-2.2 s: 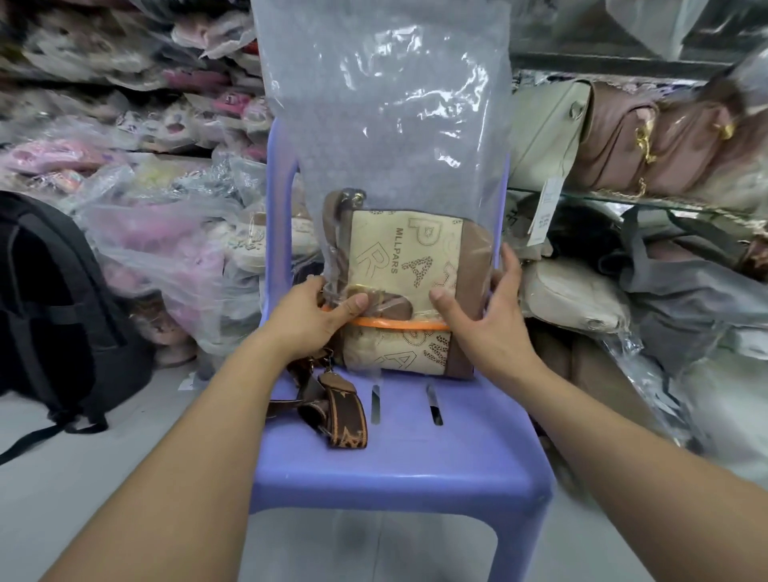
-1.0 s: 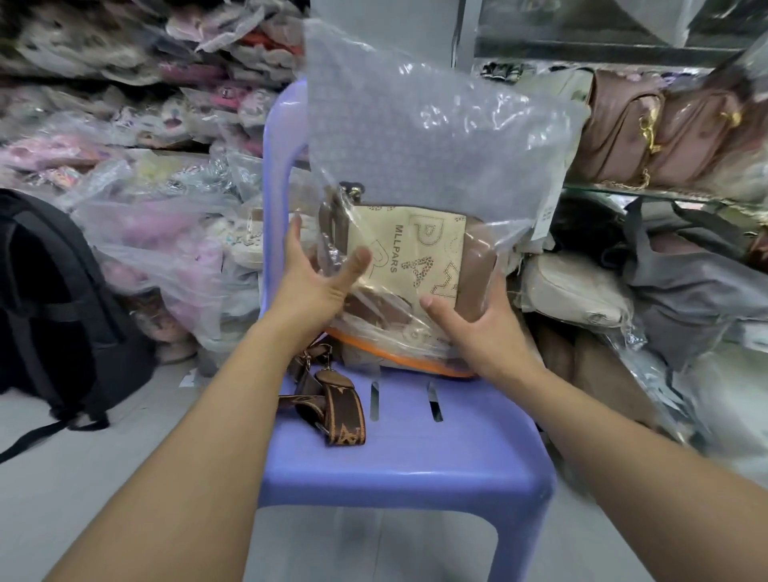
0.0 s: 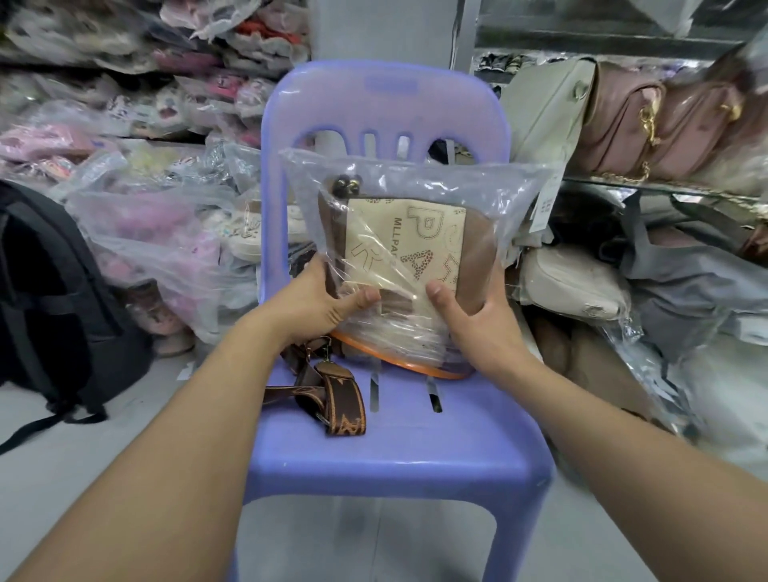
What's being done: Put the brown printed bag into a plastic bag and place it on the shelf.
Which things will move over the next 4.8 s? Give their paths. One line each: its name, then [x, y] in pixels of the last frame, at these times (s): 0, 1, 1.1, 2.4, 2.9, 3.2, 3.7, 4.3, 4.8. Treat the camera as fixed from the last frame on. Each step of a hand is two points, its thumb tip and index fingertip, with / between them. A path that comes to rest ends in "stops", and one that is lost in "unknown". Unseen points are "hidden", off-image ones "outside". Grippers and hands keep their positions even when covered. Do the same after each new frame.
brown and cream printed handbag: [406, 276] [404, 206] [406, 208] [394, 285] [375, 313] [402, 265] [371, 266] [388, 259] [349, 284]
clear plastic bag with orange zipper: [408, 258] [404, 193] [410, 198] [399, 250] [392, 240] [396, 232] [371, 244] [381, 231] [356, 234]
left hand: [380, 291]/[347, 259] [330, 135]/[337, 173] [309, 141]/[326, 173] [303, 187]/[316, 173] [275, 159]/[290, 149] [261, 140]/[275, 137] [239, 66]/[263, 58] [266, 32]/[285, 24] [268, 28]/[293, 30]
right hand: [427, 280]/[475, 239] [465, 166]/[475, 204] [504, 146]/[489, 204] [495, 119]/[490, 116] [342, 282]/[261, 182] [304, 296]/[285, 301] [461, 97]/[442, 60] [438, 143]/[404, 80] [390, 151]/[377, 136]

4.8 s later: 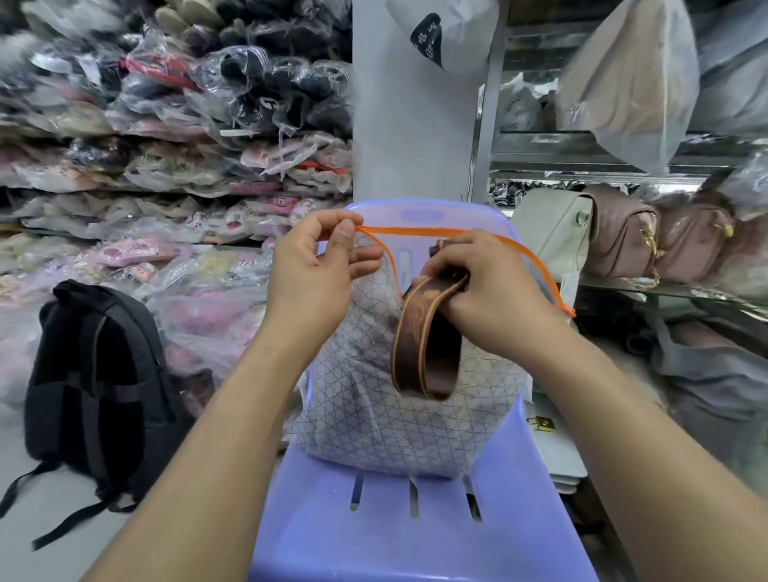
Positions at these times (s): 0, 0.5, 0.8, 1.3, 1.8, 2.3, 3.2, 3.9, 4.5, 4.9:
brown and cream printed handbag: [396, 402] [408, 395] [407, 406] [420, 403] [408, 392] [420, 397] [417, 393] [403, 389] [400, 385] [411, 379]
clear plastic bag with orange zipper: [402, 360] [408, 354] [410, 370] [419, 366] [412, 357] [424, 361] [419, 358] [409, 354] [405, 350] [414, 345]
left hand: [343, 221]/[360, 221] [342, 249]/[384, 222] [439, 356]/[442, 285] [418, 301]/[411, 299] [440, 288]/[444, 285] [464, 283]/[439, 272] [427, 258]/[435, 257] [346, 239]/[337, 231] [317, 209]/[325, 207] [305, 210]/[308, 208]
right hand: [427, 291]/[417, 282] [464, 261]/[459, 254] [460, 292]/[460, 295] [440, 328]/[418, 276] [474, 229]/[453, 225] [495, 221]/[465, 204] [470, 232]/[484, 275] [404, 212]/[407, 204] [322, 188]/[323, 202] [372, 203]/[390, 212]

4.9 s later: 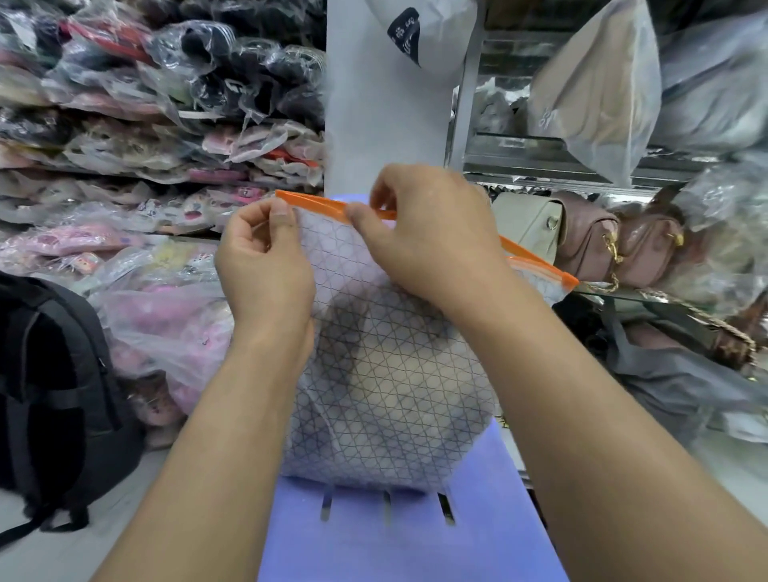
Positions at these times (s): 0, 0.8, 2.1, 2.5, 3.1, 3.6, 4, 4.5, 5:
brown and cream printed handbag: [390, 384] [421, 389] [406, 370] [405, 377] [405, 373] [388, 406] [386, 404] [389, 359] [430, 325]
clear plastic bag with orange zipper: [394, 348] [399, 326] [416, 345] [411, 353] [402, 341] [409, 414] [414, 418] [422, 381] [418, 343]
left hand: [279, 201]/[283, 200] [523, 262]/[538, 239] [333, 183]/[333, 196] [289, 247]/[280, 271] [312, 295]/[358, 326] [378, 435]/[355, 416] [362, 402]/[302, 442] [367, 373]/[325, 393] [383, 309]/[386, 269]
right hand: [353, 197]/[371, 208] [524, 280]/[530, 266] [568, 273]/[572, 261] [554, 273]/[556, 259] [486, 262]/[495, 296] [457, 390]/[452, 378] [476, 408]/[476, 368] [497, 373]/[487, 367] [465, 284]/[508, 237]

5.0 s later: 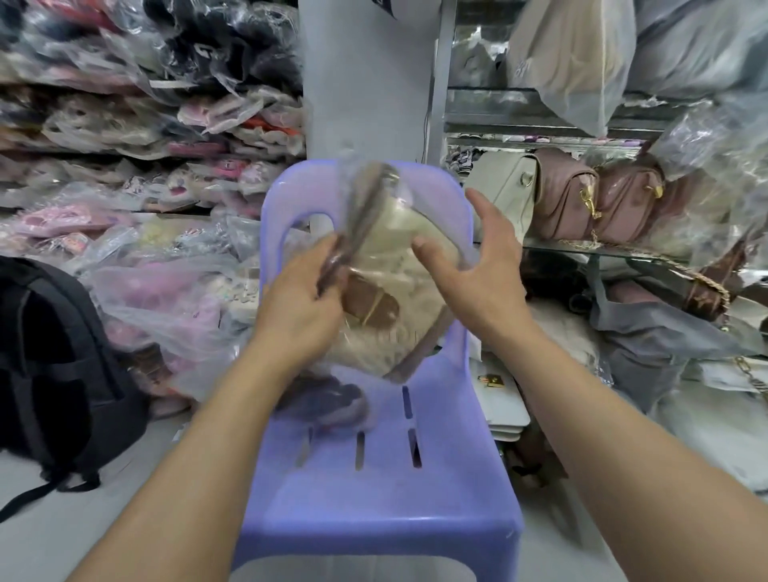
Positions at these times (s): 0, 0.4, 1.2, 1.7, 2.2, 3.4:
brown and cream printed handbag: [390, 282] [392, 360] [403, 228] outside outside outside
clear plastic bag with orange zipper: [378, 300] [374, 357] [384, 210] outside outside outside
left hand: [341, 268]/[345, 229] [363, 300]/[366, 269] [388, 214]/[337, 196] outside outside [532, 15]/[476, 12]
right hand: [421, 240]/[467, 191] [409, 344]/[425, 298] [444, 228]/[450, 229] outside outside outside

